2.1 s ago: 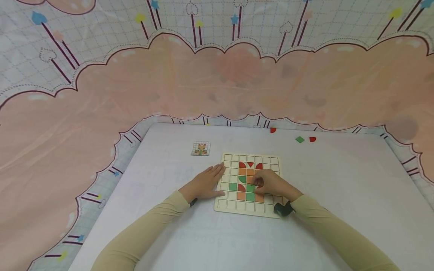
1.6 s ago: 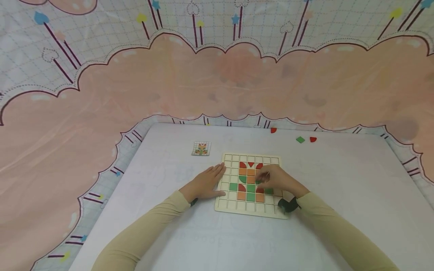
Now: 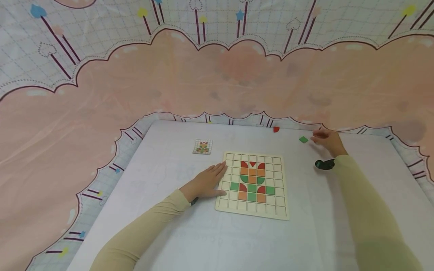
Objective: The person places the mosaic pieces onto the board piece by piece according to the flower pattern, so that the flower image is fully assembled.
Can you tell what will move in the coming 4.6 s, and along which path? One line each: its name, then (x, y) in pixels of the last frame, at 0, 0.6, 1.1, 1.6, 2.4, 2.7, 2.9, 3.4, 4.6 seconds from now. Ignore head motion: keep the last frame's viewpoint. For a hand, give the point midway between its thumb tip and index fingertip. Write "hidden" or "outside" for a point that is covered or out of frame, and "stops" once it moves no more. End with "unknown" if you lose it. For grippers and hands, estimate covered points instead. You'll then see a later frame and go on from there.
green square tile: (303, 140) (301, 140) (300, 141) (290, 147) (252, 191) (251, 202) (251, 206) stops
right hand: (307, 136) (297, 140) (296, 142) (285, 148) (248, 191) (246, 203) (247, 207) (245, 207) (292, 148)

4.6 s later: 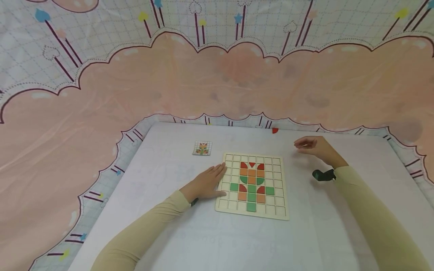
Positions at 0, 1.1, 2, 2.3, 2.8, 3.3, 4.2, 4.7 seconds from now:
red quarter-circle tile: hidden (313, 141) (308, 152) (307, 158) (306, 164) (279, 183) (270, 199) (270, 199)
right hand: (291, 148) (307, 144) (305, 154) (304, 159) (301, 166) (274, 184) (266, 201) (265, 199)

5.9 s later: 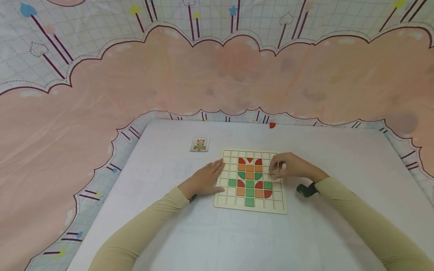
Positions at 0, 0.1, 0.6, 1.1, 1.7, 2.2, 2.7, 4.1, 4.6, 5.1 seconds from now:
red quarter-circle tile: (273, 126) (273, 126) (273, 126) (273, 126) (270, 133) (269, 138) (270, 141) (232, 191) stops
right hand: (266, 175) (268, 165) (275, 131) (270, 128) (266, 133) (265, 139) (268, 143) (229, 191) stops

